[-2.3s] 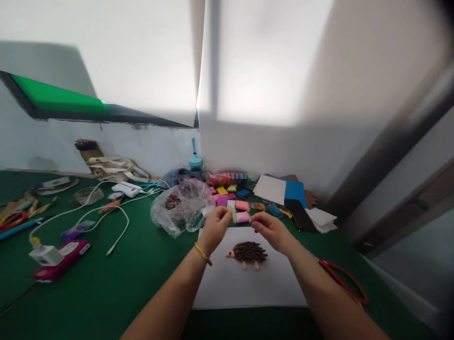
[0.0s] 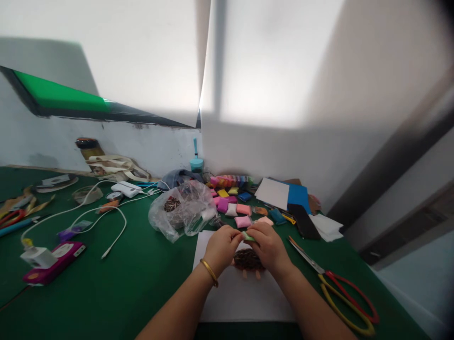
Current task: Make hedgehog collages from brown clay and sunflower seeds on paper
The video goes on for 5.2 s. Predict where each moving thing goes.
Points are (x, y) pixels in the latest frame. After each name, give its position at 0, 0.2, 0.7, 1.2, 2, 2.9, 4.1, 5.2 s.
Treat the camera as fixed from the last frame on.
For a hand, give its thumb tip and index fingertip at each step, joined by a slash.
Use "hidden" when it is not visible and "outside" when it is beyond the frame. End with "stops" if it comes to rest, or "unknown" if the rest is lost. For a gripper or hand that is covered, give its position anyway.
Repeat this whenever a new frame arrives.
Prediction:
light green clay packet: (248, 236) (246, 238) (243, 238) (250, 238) (278, 223) (285, 230) stops
small green clay lump: hidden hidden hidden hidden (232, 223) (247, 241) (236, 224) (237, 227)
left hand: (243, 236)/(244, 240) (245, 239)/(244, 247) (238, 238)/(236, 243) (243, 232)/(243, 230) (231, 221)/(233, 224) (248, 237)/(244, 237) (235, 224)/(238, 222) (237, 227)/(238, 225)
right hand: (246, 238)/(244, 236) (246, 240)/(242, 238) (246, 240)/(241, 239) (246, 240)/(242, 228) (277, 220)/(274, 218) (249, 243)/(243, 237) (266, 224)/(262, 220) (261, 229)/(256, 229)

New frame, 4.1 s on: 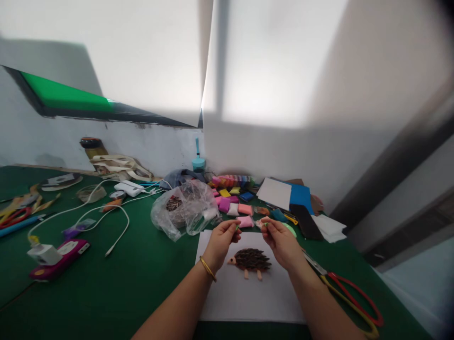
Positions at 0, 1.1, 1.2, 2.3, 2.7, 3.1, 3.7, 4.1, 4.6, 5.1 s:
small green clay ball: (264, 225) hidden hidden hidden hidden hidden (237, 236) hidden hidden hidden
left hand: (236, 224)/(239, 222) (239, 226)/(239, 225) (239, 226)/(239, 225) (235, 228)/(233, 223) (232, 240)/(235, 237) (220, 215)/(240, 215) (219, 217)/(245, 214) (216, 219)/(241, 215) (214, 214)/(236, 211) (216, 213)/(238, 215)
right hand: (268, 224)/(264, 220) (263, 228)/(257, 229) (261, 229)/(257, 225) (264, 227)/(260, 226) (259, 231)/(256, 225) (240, 248)/(231, 232) (237, 287)/(231, 232) (237, 292)/(228, 238) (238, 263)/(227, 241) (242, 248)/(238, 245)

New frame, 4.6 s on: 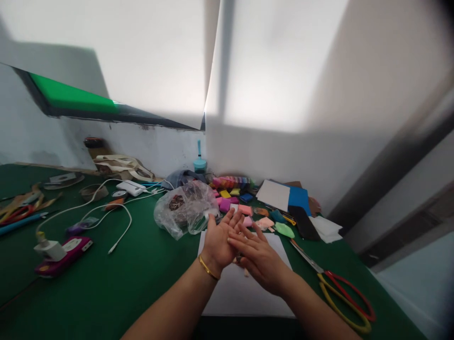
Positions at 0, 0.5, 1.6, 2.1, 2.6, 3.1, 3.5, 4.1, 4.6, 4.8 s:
left hand: (216, 213)/(238, 210) (219, 212)/(240, 214) (209, 223)/(210, 225) stops
right hand: (240, 259)/(229, 238) (244, 245)/(239, 242) (253, 249)/(248, 246) (246, 250)/(243, 250) stops

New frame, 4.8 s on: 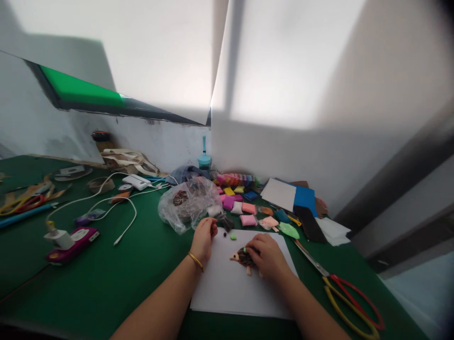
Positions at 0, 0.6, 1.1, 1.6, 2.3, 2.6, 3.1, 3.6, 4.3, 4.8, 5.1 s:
small green clay lump: (233, 237) (233, 237) (234, 237) (250, 240) (251, 246) (231, 230) hidden hidden hidden hidden hidden
left hand: (214, 220)/(215, 222) (213, 220)/(214, 221) (234, 238)/(236, 236) (249, 240)/(246, 239) (249, 245)/(251, 244) (231, 227)/(232, 228) (236, 240)/(236, 238) (230, 235)/(234, 232) (226, 219)/(248, 217) (227, 219)/(253, 219) (226, 218)/(254, 218)
right hand: (249, 247)/(246, 249) (253, 245)/(250, 250) (259, 236)/(255, 241) (254, 245)/(248, 236) (257, 248)/(254, 248) (277, 227)/(271, 227) (276, 230)/(273, 239) (275, 229)/(269, 233) (239, 286)/(236, 234) (245, 296)/(240, 237) (247, 293)/(240, 240)

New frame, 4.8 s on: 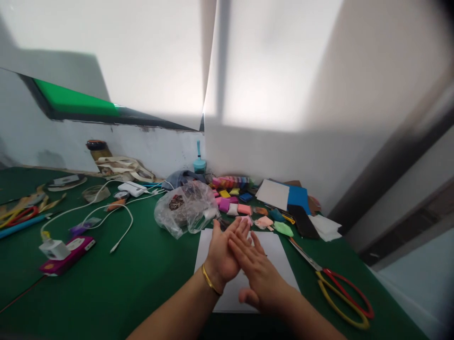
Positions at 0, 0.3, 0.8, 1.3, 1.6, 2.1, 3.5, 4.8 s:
small green clay lump: hidden hidden hidden (222, 234) (222, 234) (222, 234) (222, 233) (241, 240)
small green clay ball: hidden hidden (248, 245) (262, 245) (260, 246) stops
left hand: (221, 221)/(246, 219) (221, 219)/(247, 218) (224, 216)/(250, 219) (205, 219)/(216, 223) (209, 220)/(219, 225) (210, 221)/(220, 225) (221, 234)/(222, 233) (238, 239)/(237, 240)
right hand: (240, 292)/(234, 237) (241, 289)/(234, 240) (254, 246)/(250, 242) (264, 244)/(261, 241) (264, 245)/(260, 244) (263, 246)/(259, 246) (267, 239)/(263, 239) (245, 237)/(244, 240)

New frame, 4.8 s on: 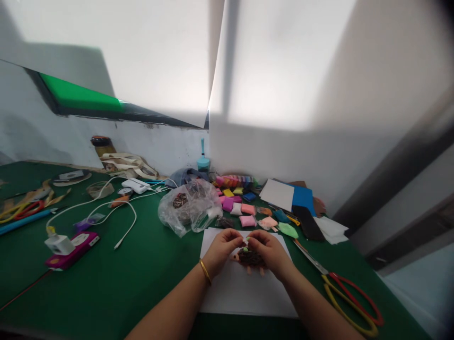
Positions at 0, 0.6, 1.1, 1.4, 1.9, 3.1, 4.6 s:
left hand: (243, 239)/(242, 240) (242, 238)/(240, 240) (246, 243)/(243, 244) (242, 241)/(242, 235) (225, 236)/(228, 231) (256, 242)/(260, 242) (244, 230)/(246, 229)
right hand: (250, 238)/(249, 241) (247, 243)/(242, 241) (250, 246)/(248, 248) (260, 238)/(257, 237) (275, 228)/(269, 229) (264, 239)/(262, 237) (269, 234)/(265, 230)

